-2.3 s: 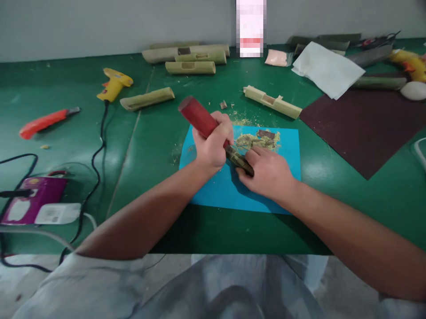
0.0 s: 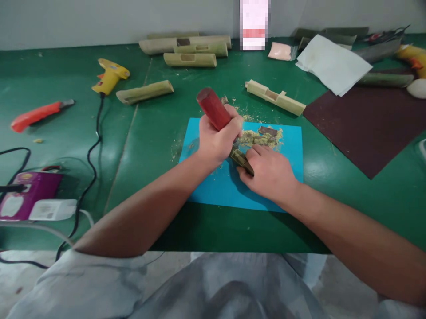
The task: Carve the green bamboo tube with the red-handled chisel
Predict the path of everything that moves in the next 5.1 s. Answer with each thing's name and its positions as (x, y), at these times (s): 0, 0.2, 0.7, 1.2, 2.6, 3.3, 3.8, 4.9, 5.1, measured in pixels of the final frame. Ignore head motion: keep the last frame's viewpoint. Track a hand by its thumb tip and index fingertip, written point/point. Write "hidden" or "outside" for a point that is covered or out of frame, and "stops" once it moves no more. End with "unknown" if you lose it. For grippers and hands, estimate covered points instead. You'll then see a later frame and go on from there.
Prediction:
red-handled chisel: (218, 116) (227, 122) (214, 117) (218, 119) (225, 122) (218, 117) (218, 119) (219, 118) (226, 115)
left hand: (246, 115)/(237, 134) (254, 122)/(236, 140) (241, 114)/(234, 134) (245, 114)/(237, 136) (255, 117)/(236, 139) (246, 110)/(237, 133) (245, 112)/(236, 136) (249, 110)/(238, 134) (252, 114)/(237, 138)

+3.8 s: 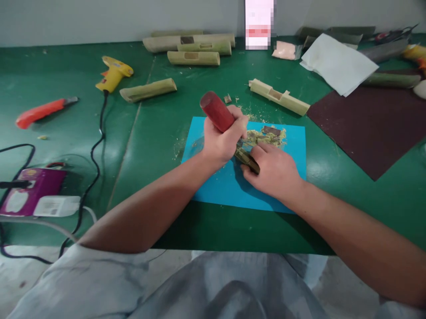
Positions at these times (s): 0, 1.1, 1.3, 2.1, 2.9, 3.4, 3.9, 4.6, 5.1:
red-handled chisel: (222, 118) (223, 117) (231, 114) (225, 114) (218, 112) (222, 117) (226, 127) (215, 120) (219, 124)
left hand: (250, 112)/(240, 135) (254, 109)/(241, 133) (256, 114)/(241, 138) (254, 105)/(242, 132) (246, 101)/(239, 129) (253, 110)/(242, 134) (254, 118)/(245, 136) (241, 107)/(236, 131) (248, 115)/(239, 136)

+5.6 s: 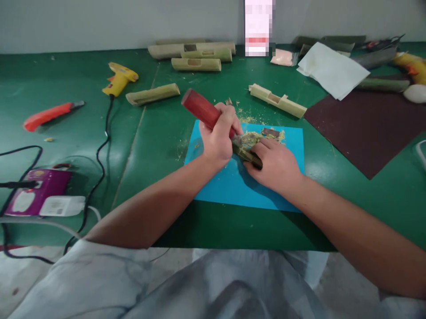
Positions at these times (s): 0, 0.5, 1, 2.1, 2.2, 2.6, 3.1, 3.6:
red-handled chisel: (211, 116) (131, 67) (230, 131) (227, 124) (219, 122) (225, 126) (233, 131) (230, 126)
green bamboo tube: (248, 156) (242, 144) (253, 159) (249, 157) stops
left hand: (232, 102)/(228, 128) (187, 47)/(196, 106) (259, 125)/(248, 139) (250, 122)/(237, 142) (245, 119)/(235, 139) (253, 117)/(241, 137) (258, 123)/(245, 139) (256, 118)/(242, 138)
right hand: (247, 161)/(251, 158) (246, 153)/(248, 145) (248, 160)/(249, 157) stops

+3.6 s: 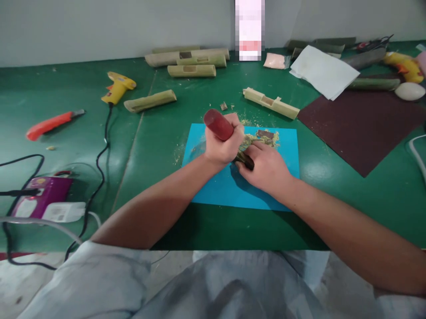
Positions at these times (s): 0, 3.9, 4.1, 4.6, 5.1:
red-handled chisel: (222, 129) hidden (247, 116) (215, 120) (221, 126)
green bamboo tube: (244, 159) (251, 165) (244, 159) stops

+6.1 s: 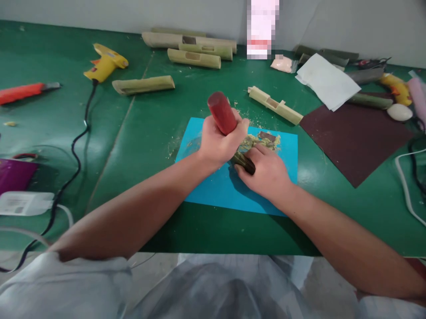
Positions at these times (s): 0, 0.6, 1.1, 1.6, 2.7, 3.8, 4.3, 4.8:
red-handled chisel: (225, 120) (218, 114) (227, 126) (219, 119) (233, 109) (237, 123) (234, 120) (230, 116)
left hand: (255, 118)/(237, 136) (247, 109)/(234, 131) (255, 123)/(238, 141) (250, 110)/(236, 136) (262, 117)/(243, 132) (257, 126)/(243, 136) (253, 128)/(238, 138) (258, 116)/(239, 132)
right hand: (239, 164)/(245, 165) (239, 164)/(244, 163) (238, 164)/(243, 164) (240, 164)/(244, 163) (244, 159)/(246, 149) (243, 161)/(247, 158) (239, 162)/(244, 161) (240, 162)/(245, 160)

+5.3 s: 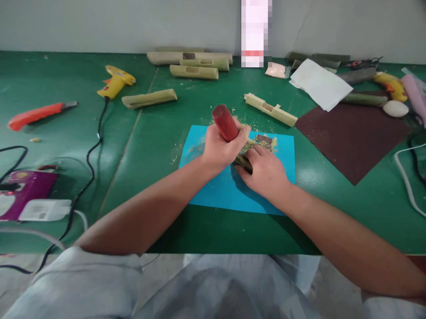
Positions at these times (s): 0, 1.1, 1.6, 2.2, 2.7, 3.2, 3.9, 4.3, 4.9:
red-handled chisel: (228, 128) (221, 119) (225, 127) (224, 126) (215, 130) (208, 131) (219, 132) (227, 136) (223, 139)
left hand: (251, 126)/(235, 141) (244, 124)/(233, 141) (252, 123)/(238, 140) (250, 122)/(239, 139) (244, 120)/(235, 140) (238, 122)/(230, 142) (250, 125)/(238, 140) (254, 129)/(240, 145) (247, 132)/(240, 144)
right hand: (239, 164)/(243, 163) (238, 163)/(244, 163) (239, 164)/(243, 163) (239, 165)/(243, 163) (243, 161)/(245, 157) (244, 160)/(244, 153) (243, 163)/(247, 159) (242, 163)/(245, 161) (240, 164)/(244, 162)

